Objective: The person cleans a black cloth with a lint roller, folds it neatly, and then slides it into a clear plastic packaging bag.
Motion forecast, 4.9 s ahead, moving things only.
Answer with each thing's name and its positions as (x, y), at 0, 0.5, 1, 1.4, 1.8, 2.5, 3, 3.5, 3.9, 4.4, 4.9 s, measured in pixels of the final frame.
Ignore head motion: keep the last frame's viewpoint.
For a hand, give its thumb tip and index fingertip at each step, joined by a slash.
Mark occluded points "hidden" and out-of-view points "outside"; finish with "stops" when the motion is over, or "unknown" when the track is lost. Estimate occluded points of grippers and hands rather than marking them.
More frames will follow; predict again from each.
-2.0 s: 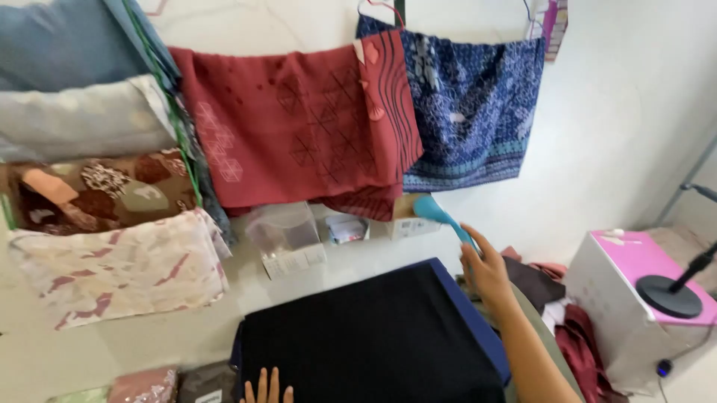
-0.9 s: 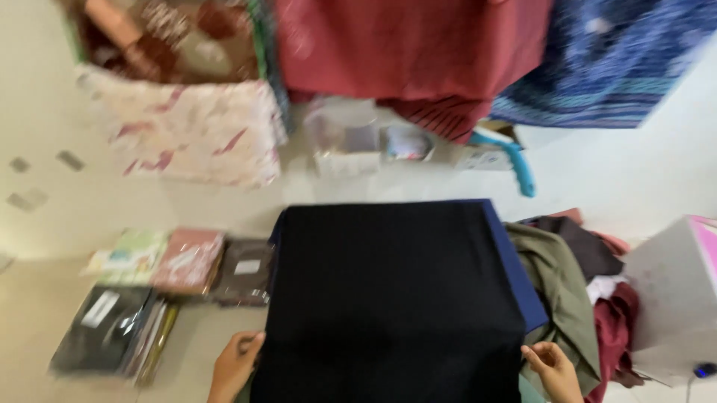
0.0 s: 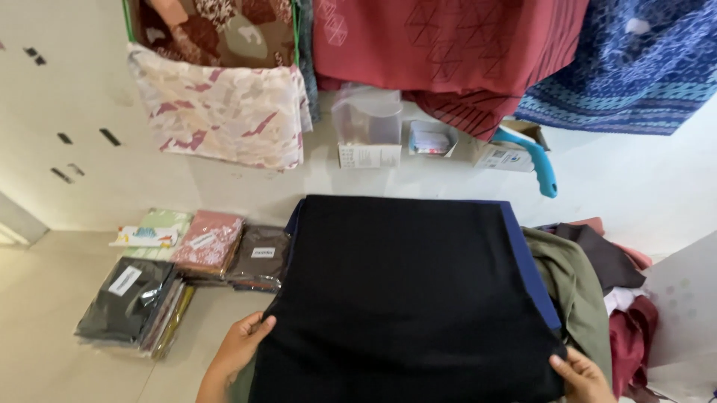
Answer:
black cloth: (406, 305) (421, 268) (406, 263) (404, 265) (405, 266) (404, 261) (409, 250) stops
blue lint roller: (533, 151) (533, 151) (533, 151) (533, 151) (533, 151) (533, 151) (533, 151) (422, 275) (341, 223) (383, 299) (381, 207)
left hand: (273, 319)/(281, 324) (280, 191)/(280, 202) (309, 197)/(307, 204) (315, 204)/(307, 208) (296, 274)/(286, 276) (291, 295)/(283, 306) (314, 271)/(307, 260) (306, 273)/(306, 261) stops
right hand: (552, 360)/(540, 342) (567, 208)/(578, 206) (509, 213)/(513, 220) (500, 215)/(507, 222) (526, 293)/(534, 294) (524, 308)/(532, 315) (537, 163)/(562, 158) (442, 305)/(450, 277) (348, 239)/(348, 224) (392, 334)/(391, 311) (382, 224)/(387, 208)

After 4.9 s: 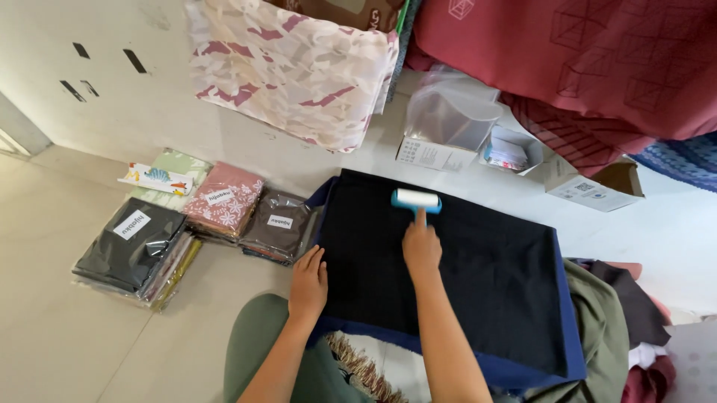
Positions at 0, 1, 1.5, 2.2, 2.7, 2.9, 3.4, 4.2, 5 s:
black cloth: (446, 269) (446, 269) (446, 269) (446, 269) (446, 269) (446, 269) (446, 269) (446, 269) (426, 268)
blue lint roller: (419, 209) (464, 215) (487, 354) (515, 292) (538, 294) (538, 243) (563, 381) (632, 185) (609, 195)
left hand: (322, 262)/(321, 250) (323, 265)/(321, 249) (322, 265)/(321, 251) (319, 266)/(318, 251) (316, 266)/(314, 253) (316, 267)/(315, 253) (315, 265)/(314, 252) (316, 262)/(317, 248) (305, 313)/(309, 301)
right hand: (413, 226)/(421, 210) (457, 232)/(469, 215) (479, 389)/(492, 360) (507, 319)/(521, 299) (527, 318)/(540, 301) (532, 261)/(543, 245) outside/(575, 391) (633, 206)/(641, 186) (547, 386)/(534, 358)

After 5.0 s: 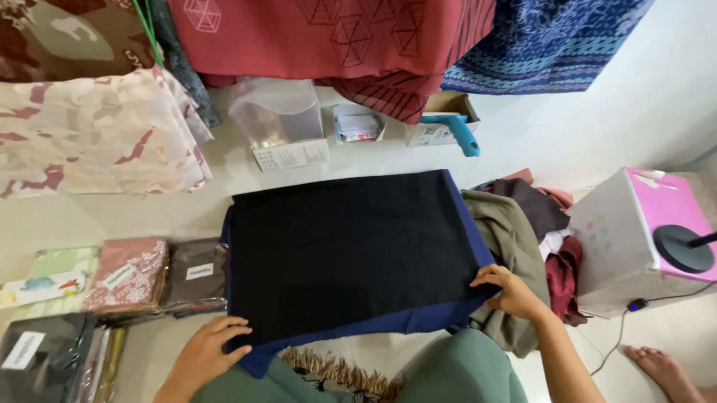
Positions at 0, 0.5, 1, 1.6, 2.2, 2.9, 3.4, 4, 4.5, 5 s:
black cloth: (350, 252) (351, 244) (351, 235) (346, 216) (348, 217) (365, 292) (354, 257) (357, 259) (350, 251) (359, 253)
left hand: (249, 346)/(252, 333) (238, 313)/(242, 308) (230, 297)/(231, 290) (243, 213)/(240, 207) (218, 252)/(224, 234) (195, 319)/(193, 308) (260, 273)/(257, 266) (229, 293)/(228, 288) (221, 215)/(218, 215) (241, 218)/(237, 222)
right hand: (489, 305)/(470, 287) (478, 272)/(477, 274) (481, 246)/(480, 244) (439, 185)/(439, 181) (464, 224)/(463, 218) (518, 269)/(519, 263) (453, 237)/(451, 231) (494, 273)/(490, 268) (450, 176)/(450, 174) (437, 183)/(442, 184)

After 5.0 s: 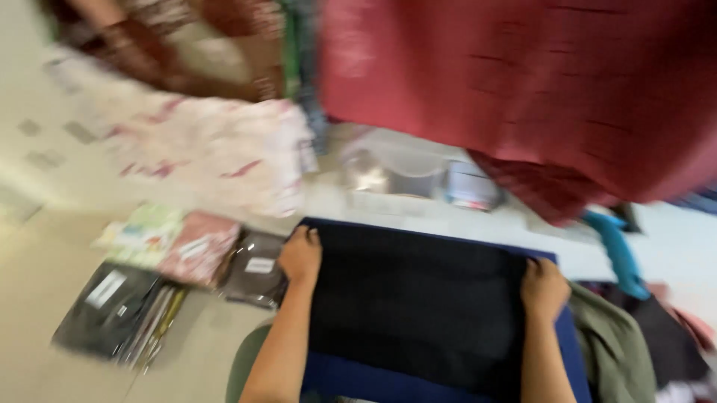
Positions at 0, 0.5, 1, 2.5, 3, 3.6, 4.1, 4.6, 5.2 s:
black cloth: (417, 308) (425, 309) (418, 306) outside (479, 398) (426, 314) (416, 322) (407, 341) (407, 341)
left hand: (312, 232)/(307, 233) (307, 231)/(303, 230) (310, 228)/(304, 225) outside (217, 218)/(210, 214) (315, 237)/(309, 232) (332, 247)/(317, 227) (342, 274)/(332, 247) (338, 341)/(335, 312)
right hand: (531, 260)/(536, 263) (535, 263)/(540, 261) (529, 261)/(539, 260) outside outside (599, 291)/(604, 286) (536, 284)/(563, 270) (527, 305)/(541, 284) (516, 380)/(532, 356)

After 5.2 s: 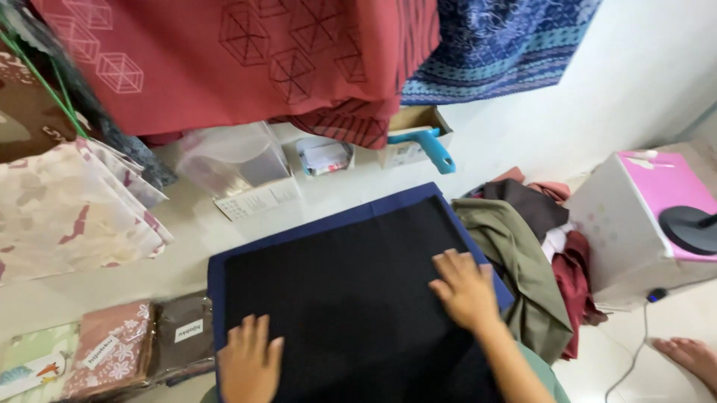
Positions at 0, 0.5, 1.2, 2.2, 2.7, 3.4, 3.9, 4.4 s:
black cloth: (353, 319) (356, 329) (354, 331) (361, 337) (374, 349) stops
blue lint roller: (428, 143) (428, 143) (428, 143) (428, 143) (428, 143) (428, 143) (447, 185) (273, 321)
left hand: (279, 340)/(264, 316) (240, 380)/(225, 362) (238, 379)/(224, 363) (238, 382)/(223, 366) (281, 355)/(266, 330) (291, 351)/(272, 326) (221, 382)/(213, 349) (208, 395)/(212, 357)
right hand: (434, 284)/(436, 259) (495, 316)/(497, 311) (486, 321)/(488, 310) (503, 315)/(510, 328) (415, 324)/(412, 299) (465, 159)/(477, 155) (463, 215)/(475, 193) (288, 332)/(280, 316)

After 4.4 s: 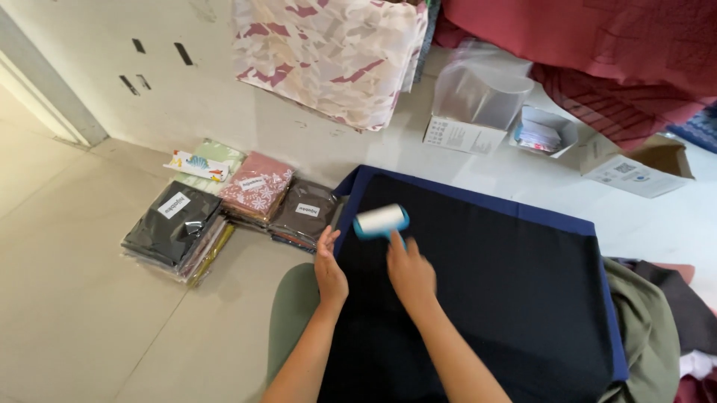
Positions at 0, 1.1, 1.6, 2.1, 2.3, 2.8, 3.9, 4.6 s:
blue lint roller: (389, 232) (420, 190) (467, 329) (461, 202) (472, 254) (509, 265) (538, 230) (582, 318)
left hand: (319, 249)/(329, 228) (388, 260)/(375, 237) (390, 260)/(376, 233) (387, 261)/(375, 234) (387, 259)/(374, 233) (388, 259)/(375, 232) (385, 262)/(372, 235) (384, 260)/(368, 237)
right hand: (391, 249)/(393, 232) (419, 206)/(423, 192) (471, 362)/(476, 339) (456, 216)/(464, 202) (465, 279)/(475, 259) (499, 288)/(511, 270) (532, 246)/(542, 231) (572, 347)/(589, 325)

